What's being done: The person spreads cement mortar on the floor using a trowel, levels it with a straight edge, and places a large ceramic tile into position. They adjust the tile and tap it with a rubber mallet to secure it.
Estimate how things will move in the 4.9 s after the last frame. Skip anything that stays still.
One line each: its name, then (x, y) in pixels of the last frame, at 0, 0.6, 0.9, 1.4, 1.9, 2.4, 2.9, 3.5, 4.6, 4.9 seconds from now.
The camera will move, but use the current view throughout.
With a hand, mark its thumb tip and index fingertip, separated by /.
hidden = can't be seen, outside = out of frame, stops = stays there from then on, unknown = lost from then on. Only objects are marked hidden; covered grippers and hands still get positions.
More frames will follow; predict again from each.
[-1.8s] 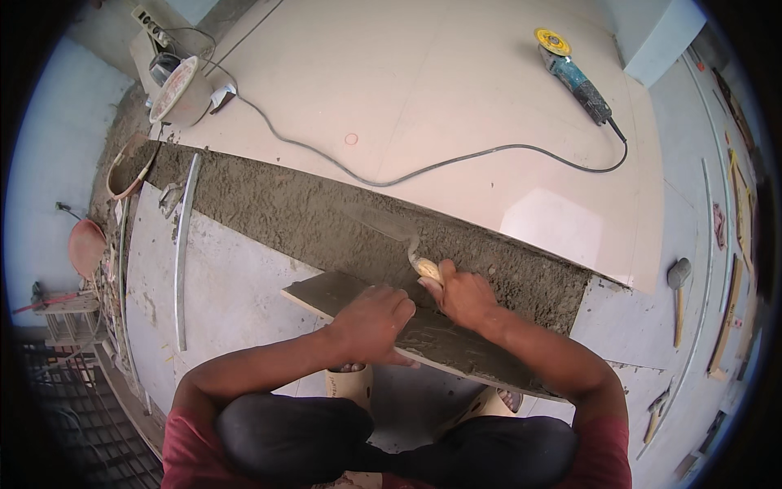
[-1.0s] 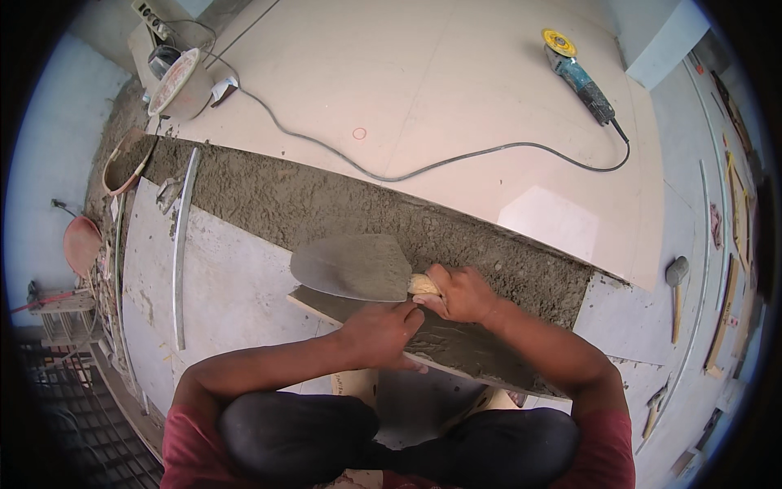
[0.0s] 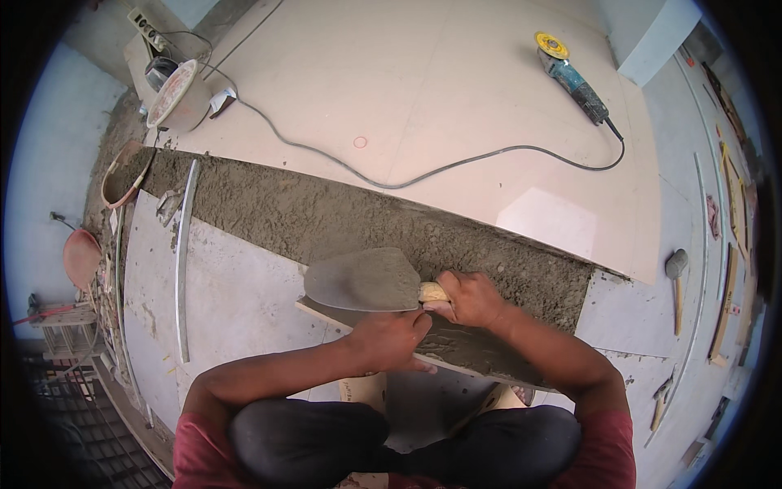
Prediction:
steel trowel with wooden handle: (391, 285) (422, 235) (426, 234) (403, 233) (382, 233) (456, 253) (507, 265) (558, 284) (585, 308) (599, 331)
long gray ceramic tile: (437, 342) (434, 336) (436, 333) (439, 333) (433, 334) (439, 335) (460, 335) (483, 338) hidden hidden
left hand: (431, 371)/(417, 327) (429, 369)/(417, 326) (432, 363)/(419, 320) (440, 362)/(426, 320) (430, 361)/(415, 320) (430, 367)/(416, 322) (420, 362)/(411, 319) (412, 350)/(403, 306) unknown
right hand: (439, 278)/(460, 273) (444, 277)/(464, 272) (445, 277)/(465, 273) (443, 259)/(460, 258) (404, 270)/(426, 261) (472, 290)/(489, 285) (520, 293)/(531, 291) (563, 312)/(572, 307) (575, 343)/(573, 337) (590, 344)/(586, 340)

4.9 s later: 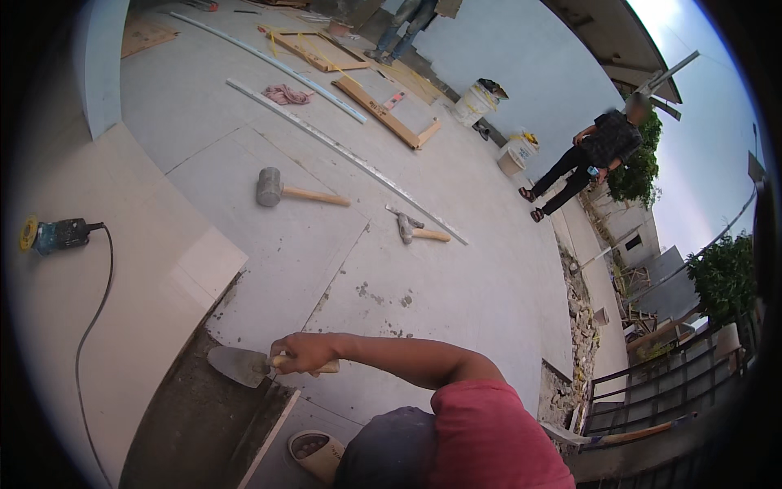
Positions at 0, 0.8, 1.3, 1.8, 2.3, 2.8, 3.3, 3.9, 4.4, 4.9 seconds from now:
steel trowel with wooden handle: (257, 366) (239, 360) (219, 366) (337, 334) stops
long gray ceramic tile: hidden (244, 474) (239, 476) (241, 474) (231, 480) outside (223, 484) (185, 446) (186, 440) (190, 441)
right hand: (273, 371)/(274, 364) (264, 367)/(275, 363) (253, 360)/(243, 348) (362, 354)/(362, 345) (316, 389)/(306, 377) (311, 375)/(309, 369) (307, 381)/(302, 370) (246, 355)/(257, 344) (237, 358)/(250, 347) (237, 360)/(242, 343)

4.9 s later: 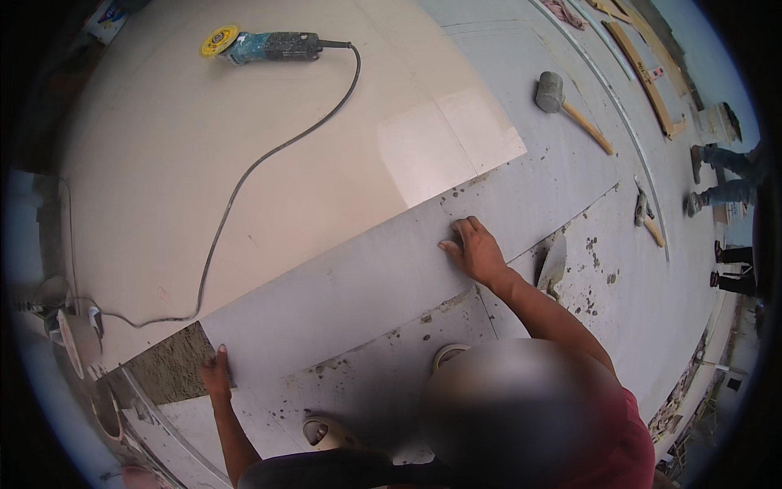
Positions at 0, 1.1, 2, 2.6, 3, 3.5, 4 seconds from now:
long gray ceramic tile: (340, 302) (362, 277) (334, 297) stops
rubber mallet with wooden handle: (568, 109) (568, 109) (559, 119) (558, 173) (606, 144) (602, 139) (619, 85)
left hand: (220, 348)/(220, 364) (390, 314)/(352, 251) (398, 311)/(352, 260) (403, 303)/(356, 250) (397, 307)/(357, 257) (473, 186)/(442, 153) (454, 146)/(424, 119)
right hand: (445, 245)/(458, 231) (396, 272)/(401, 240) (563, 142)/(566, 121) (550, 200)/(551, 195) (585, 174)/(582, 171) (596, 177)/(592, 179) (614, 107)/(617, 114)

